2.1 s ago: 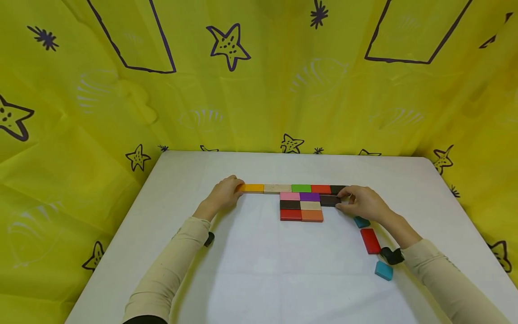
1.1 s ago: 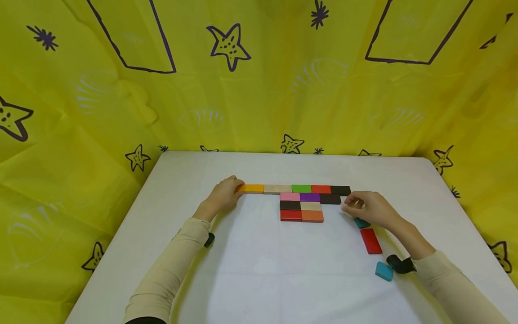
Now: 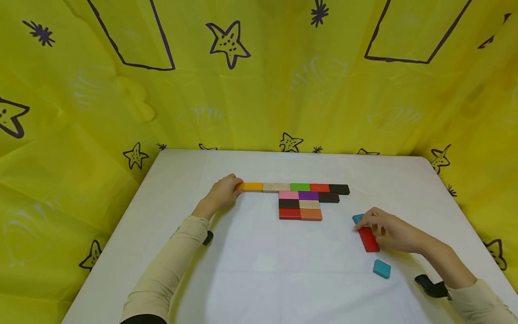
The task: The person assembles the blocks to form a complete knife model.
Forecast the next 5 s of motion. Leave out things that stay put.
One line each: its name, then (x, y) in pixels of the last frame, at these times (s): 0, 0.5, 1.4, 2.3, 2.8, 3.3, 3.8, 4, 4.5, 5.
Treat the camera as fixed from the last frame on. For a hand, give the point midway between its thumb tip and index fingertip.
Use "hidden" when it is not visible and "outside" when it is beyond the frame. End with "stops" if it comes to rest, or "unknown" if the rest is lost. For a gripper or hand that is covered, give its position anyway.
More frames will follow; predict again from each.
red rectangular block: (368, 239) (358, 235) (350, 226) (333, 208) (331, 207) stops
small blue square block: (382, 268) (382, 268) (382, 268) (376, 264) (371, 263) stops
right hand: (370, 235) (366, 236) (360, 231) (344, 213) (341, 211) (342, 211) (341, 211) (341, 212) (343, 212) (352, 213)

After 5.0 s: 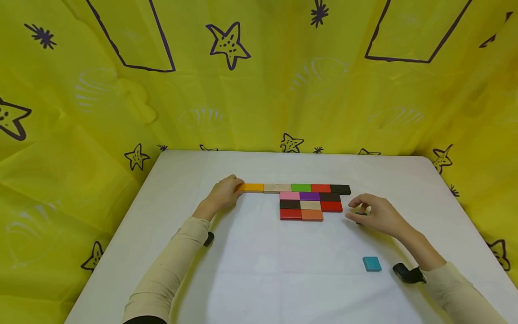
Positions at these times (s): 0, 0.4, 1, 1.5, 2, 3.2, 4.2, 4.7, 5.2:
small blue square block: hidden (361, 217) (361, 218) (360, 217) (353, 208) (346, 199) stops
right hand: (354, 214) (364, 218) (368, 221) (367, 220) (359, 211) (353, 202) (353, 202) (358, 215) (365, 237)

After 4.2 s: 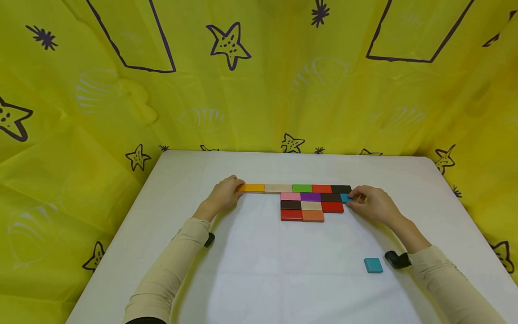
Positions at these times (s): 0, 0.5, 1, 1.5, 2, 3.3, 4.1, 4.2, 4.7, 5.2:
small blue square block: (373, 265) (373, 265) (373, 265) (373, 265) (373, 265) (352, 236) (335, 220) (333, 219) stops
right hand: (354, 203) (359, 216) (366, 238) (375, 259) (377, 268) (358, 239) (342, 224) (341, 223) stops

